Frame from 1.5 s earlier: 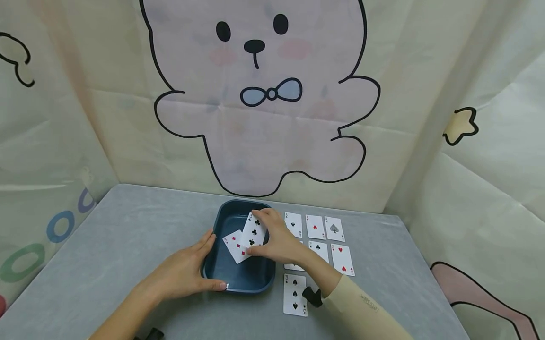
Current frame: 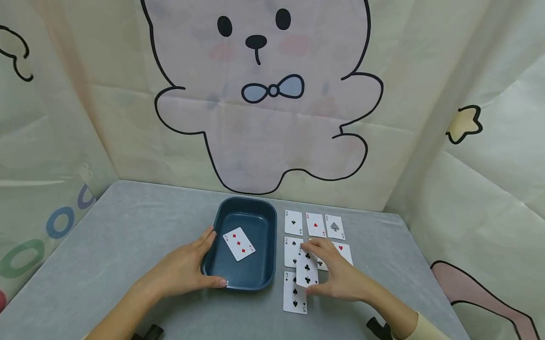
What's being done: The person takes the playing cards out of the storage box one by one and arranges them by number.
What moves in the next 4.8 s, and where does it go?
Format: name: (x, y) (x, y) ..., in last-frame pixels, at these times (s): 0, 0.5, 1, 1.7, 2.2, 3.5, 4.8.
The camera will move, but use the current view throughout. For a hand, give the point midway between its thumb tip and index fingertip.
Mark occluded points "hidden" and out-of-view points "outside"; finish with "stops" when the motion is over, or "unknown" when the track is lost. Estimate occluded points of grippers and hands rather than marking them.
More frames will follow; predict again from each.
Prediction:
three of clubs playing card: (307, 267) (323, 286) (331, 293) (324, 303) stops
right hand: (306, 269) (321, 290) (327, 297) (320, 281) (295, 256) (236, 236) (238, 247)

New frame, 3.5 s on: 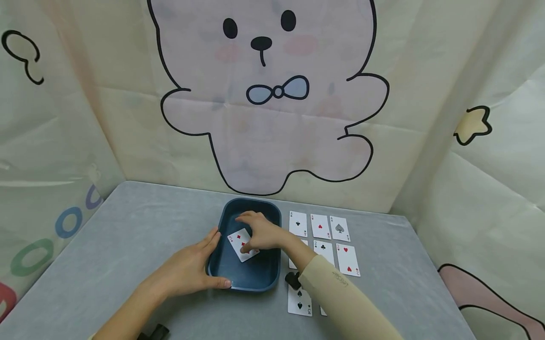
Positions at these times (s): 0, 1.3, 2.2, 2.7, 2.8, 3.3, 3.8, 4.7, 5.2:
three of diamonds playing card: (243, 245) (243, 246) (244, 248) (241, 246) (241, 241) (258, 238) (287, 245) (335, 271) (357, 294)
right hand: (240, 237) (242, 247) (244, 249) (240, 247) (241, 244) (256, 240) (285, 247) (335, 274) (357, 295)

